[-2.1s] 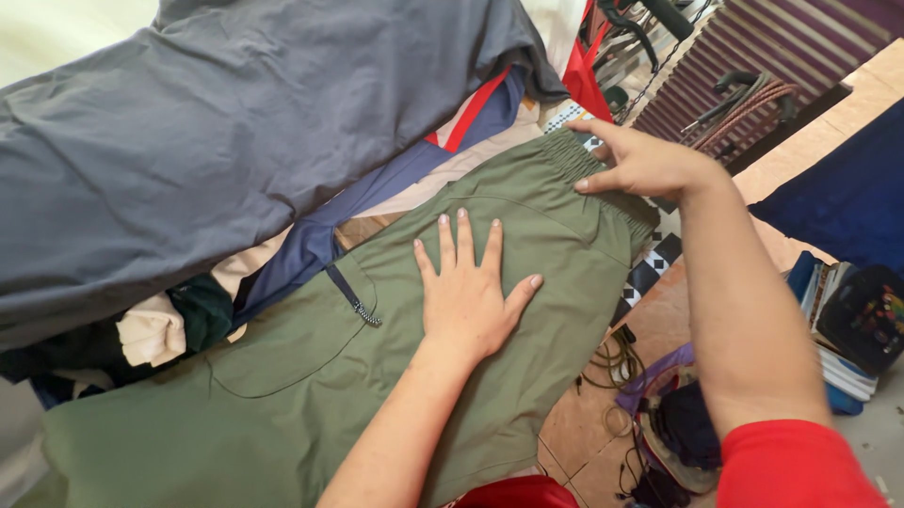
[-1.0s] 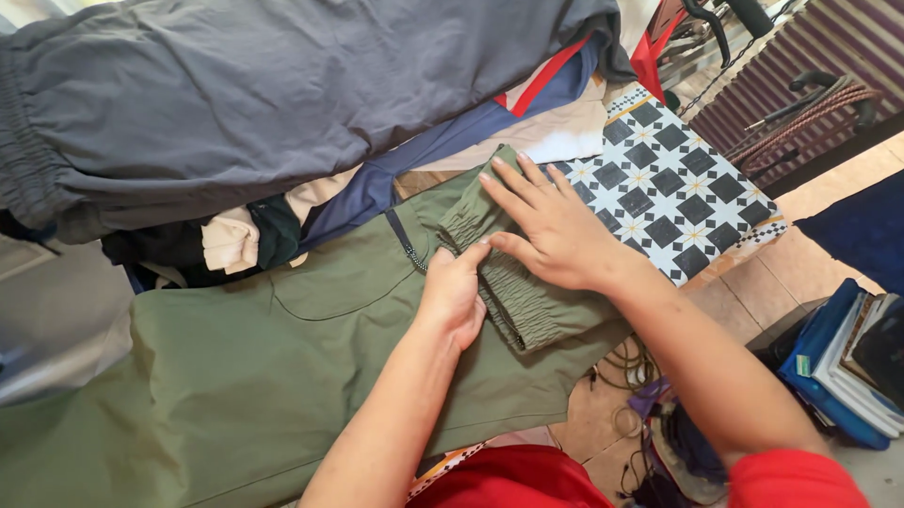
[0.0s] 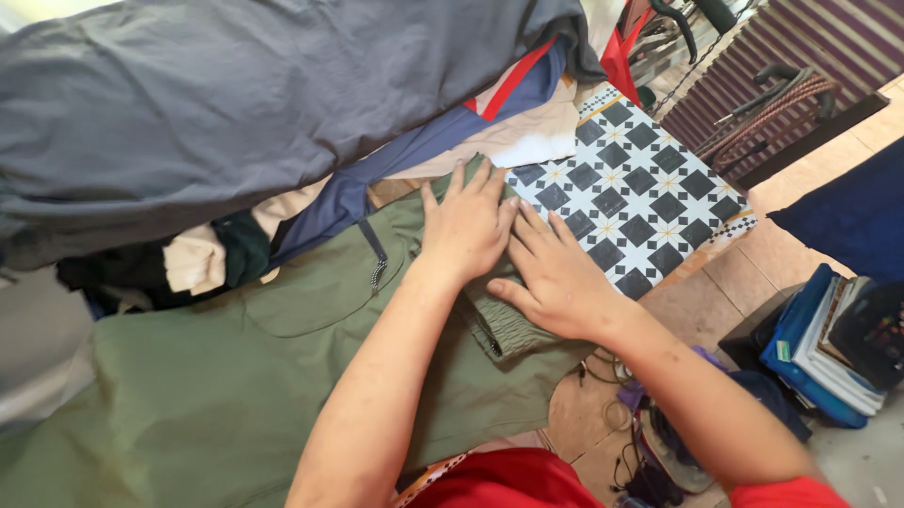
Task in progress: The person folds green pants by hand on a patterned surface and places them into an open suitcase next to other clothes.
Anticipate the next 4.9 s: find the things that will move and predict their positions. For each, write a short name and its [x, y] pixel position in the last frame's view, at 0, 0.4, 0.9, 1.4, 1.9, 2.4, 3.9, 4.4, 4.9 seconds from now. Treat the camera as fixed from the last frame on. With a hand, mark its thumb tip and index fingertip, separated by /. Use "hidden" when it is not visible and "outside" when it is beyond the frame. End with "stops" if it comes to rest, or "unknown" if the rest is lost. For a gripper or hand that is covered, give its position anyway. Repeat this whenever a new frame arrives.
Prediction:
green pants: [339, 364] [323, 355] [323, 352] [325, 359] [325, 374] stops
left hand: [514, 201]/[498, 169] [502, 152]/[477, 151] [489, 141]/[483, 141] [519, 236]/[478, 191] [520, 269]/[457, 194] [521, 309]/[449, 232] [505, 314]/[426, 238] [503, 312]/[425, 238] [500, 320]/[447, 250]
right hand: [491, 287]/[499, 219] [493, 281]/[501, 217] [494, 280]/[501, 216] [512, 308]/[520, 227] [546, 347]/[560, 259] [481, 206]/[484, 152] [462, 220]/[467, 160] [485, 292]/[486, 220] [517, 237]/[531, 185]

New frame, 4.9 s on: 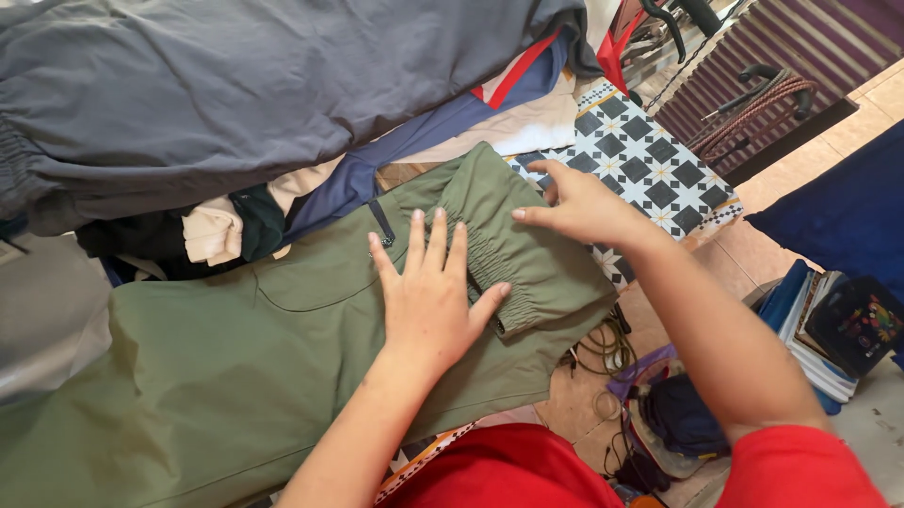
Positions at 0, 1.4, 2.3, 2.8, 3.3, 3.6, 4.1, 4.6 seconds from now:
green pants: [339, 341] [401, 269] [370, 284] [335, 312] [312, 320] [307, 321] stops
left hand: [506, 290]/[456, 224] [571, 233]/[518, 163] [558, 240]/[525, 193] [421, 188]/[440, 190] [396, 226]/[405, 213] [400, 225]/[404, 211] [418, 221]/[357, 199] [481, 268]/[436, 211]
right hand: [521, 217]/[534, 170] [555, 203]/[567, 142] [597, 197]/[591, 160] [504, 253]/[485, 199] [449, 317]/[429, 235] [454, 327]/[434, 238] [474, 333]/[451, 243] [487, 247]/[469, 192]

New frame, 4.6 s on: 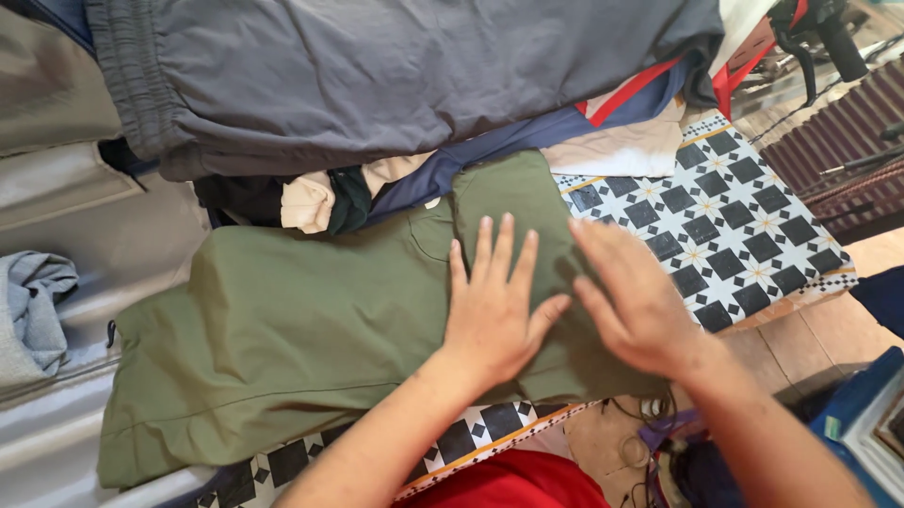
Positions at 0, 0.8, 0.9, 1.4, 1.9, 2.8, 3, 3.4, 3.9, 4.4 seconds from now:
left hand: [566, 300]/[530, 232] [477, 210]/[469, 192] [466, 188]/[454, 176] [464, 177]/[461, 178] [461, 183]/[450, 186] [445, 183]/[444, 177] [440, 206]/[436, 188] [445, 234]/[430, 195] [456, 251]/[449, 213] [493, 386]/[503, 351]
right hand: [580, 281]/[576, 223] [522, 152]/[517, 140] [532, 154]/[529, 152] [530, 158]/[534, 165] [536, 157]/[539, 159] [520, 159]/[522, 155] [518, 165]/[529, 148] [509, 167]/[516, 147] [515, 168]/[519, 134] [620, 297]/[599, 273]

